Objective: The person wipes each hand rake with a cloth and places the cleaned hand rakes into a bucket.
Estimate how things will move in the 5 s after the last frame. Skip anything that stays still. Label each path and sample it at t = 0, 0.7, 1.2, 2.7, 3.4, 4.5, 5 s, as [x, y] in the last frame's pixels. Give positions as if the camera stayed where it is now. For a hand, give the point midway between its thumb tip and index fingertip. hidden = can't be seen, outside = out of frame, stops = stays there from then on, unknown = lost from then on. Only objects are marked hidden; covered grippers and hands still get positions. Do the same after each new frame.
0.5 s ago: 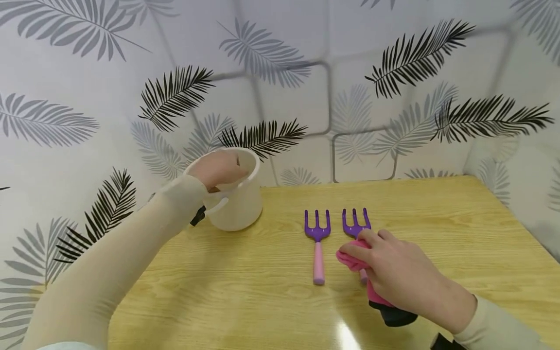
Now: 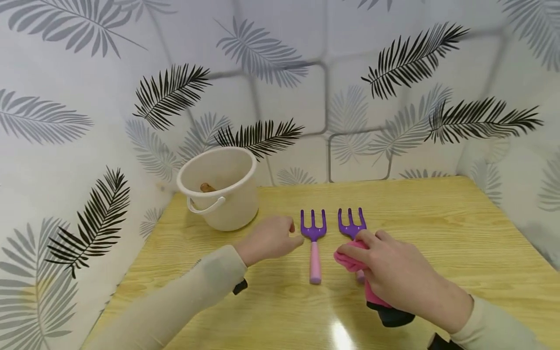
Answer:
purple hand rake with pink handle: [314, 245] [313, 244] [305, 239] [315, 265] [310, 266] [313, 267] [322, 272]
pink cloth with black trim: [372, 285] [371, 287] [368, 283] [340, 266] [346, 266] [343, 265] [349, 246]
left hand: [297, 232] [313, 258] [311, 249] [323, 278] [320, 278] [321, 281] [326, 289]
right hand: [347, 254] [345, 256] [343, 252] [324, 247] [331, 245] [329, 245] [329, 236]

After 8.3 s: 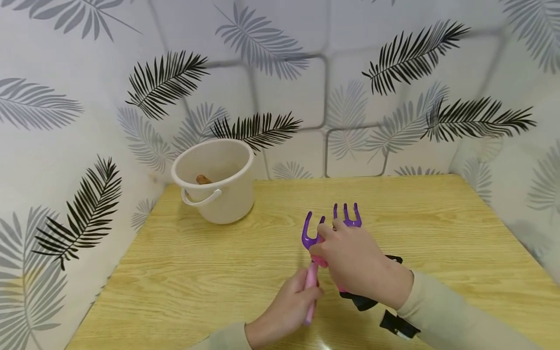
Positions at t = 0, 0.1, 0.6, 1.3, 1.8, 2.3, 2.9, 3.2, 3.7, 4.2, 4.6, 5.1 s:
purple hand rake with pink handle: [314, 265] [316, 265] [317, 266] [320, 275] [317, 266] [312, 263] [316, 266] [313, 263] [311, 263] [314, 264] [319, 271] [314, 265]
pink cloth with black trim: [341, 276] [339, 270] [332, 255] [327, 256] [336, 263] [337, 272] [340, 264] [338, 269] [341, 268] [344, 277] [332, 262] [354, 271]
left hand: [321, 280] [322, 281] [323, 281] [325, 291] [324, 280] [321, 277] [322, 280] [321, 279] [317, 280] [321, 281] [323, 288] [319, 280]
right hand: [324, 249] [322, 245] [316, 231] [317, 230] [323, 233] [318, 241] [323, 237] [320, 240] [324, 241] [324, 252] [315, 237] [333, 245]

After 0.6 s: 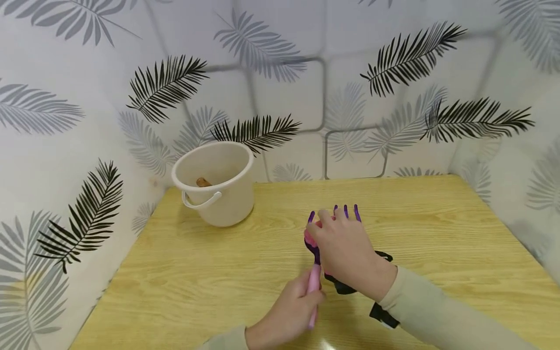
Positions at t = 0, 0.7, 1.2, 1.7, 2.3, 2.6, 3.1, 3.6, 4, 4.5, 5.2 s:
pink cloth with black trim: [332, 257] [326, 257] [336, 264] [336, 273] [340, 265] [338, 270] [340, 269] [344, 279] [332, 263] [353, 272] [353, 265]
right hand: [315, 233] [316, 231] [322, 234] [317, 242] [323, 238] [320, 241] [324, 242] [324, 254] [315, 239] [332, 247] [337, 238]

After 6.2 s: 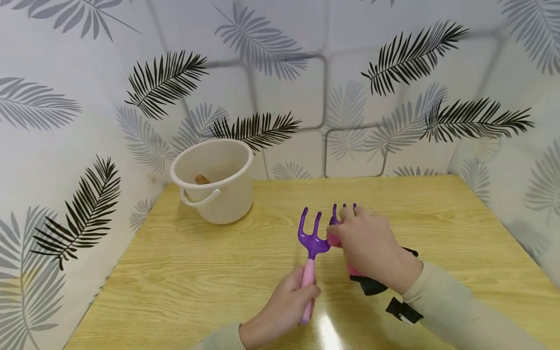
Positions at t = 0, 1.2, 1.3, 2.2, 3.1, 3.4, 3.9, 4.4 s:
purple hand rake with pink handle: [311, 262] [315, 265] [316, 268] [302, 251] [304, 258] [304, 257] [298, 256] [304, 261]
pink cloth with black trim: [353, 262] [336, 267] [332, 264] [351, 260] [334, 278] [331, 267] [327, 277] [335, 241]
left hand: [318, 277] [321, 284] [321, 286] [308, 259] [316, 264] [316, 267] [312, 262] [314, 270]
right hand: [334, 234] [319, 239] [316, 237] [329, 231] [311, 244] [314, 235] [308, 241] [319, 214]

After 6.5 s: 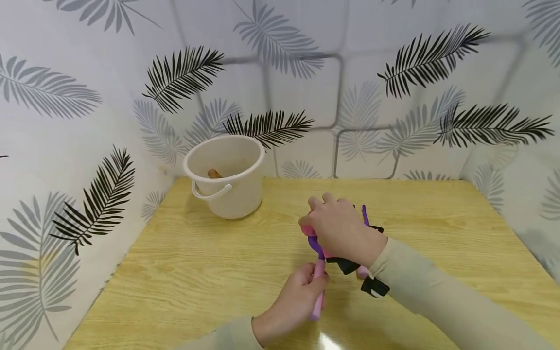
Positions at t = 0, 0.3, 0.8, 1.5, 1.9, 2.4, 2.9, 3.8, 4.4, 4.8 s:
purple hand rake with pink handle: [320, 263] [314, 261] [313, 260] [316, 260] [312, 260] [310, 256] [309, 254] [313, 255] [313, 254] [306, 248]
pink cloth with black trim: [330, 247] [335, 265] [321, 247] [333, 251] [334, 273] [337, 257] [329, 255] [332, 258] [326, 249] [331, 257]
left hand: [327, 270] [321, 266] [318, 265] [324, 272] [320, 264] [319, 264] [317, 262] [320, 262] [320, 260] [314, 254]
right hand: [311, 226] [315, 245] [304, 231] [314, 228] [314, 244] [324, 225] [308, 237] [312, 242] [307, 230] [314, 225]

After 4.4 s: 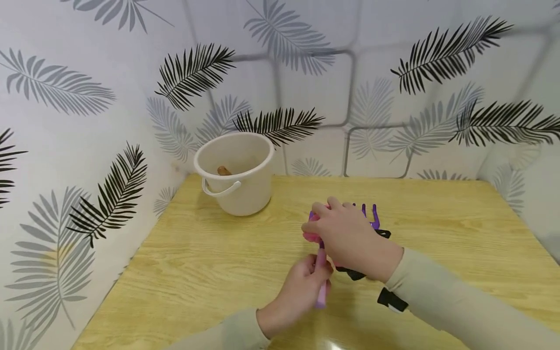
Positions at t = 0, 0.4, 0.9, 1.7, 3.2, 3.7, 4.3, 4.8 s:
purple hand rake with pink handle: [322, 253] [314, 247] [312, 246] [318, 252] [331, 262] [329, 264] stops
pink cloth with black trim: [335, 249] [340, 257] [337, 263] [342, 262] [346, 261] [345, 254] [347, 250] [340, 256]
left hand: [329, 259] [323, 253] [322, 252] [327, 261] [336, 272] [336, 275] [335, 272] [332, 272]
right hand: [316, 229] [323, 224] [322, 229] [324, 232] [328, 241] [328, 228] [328, 227] [320, 245]

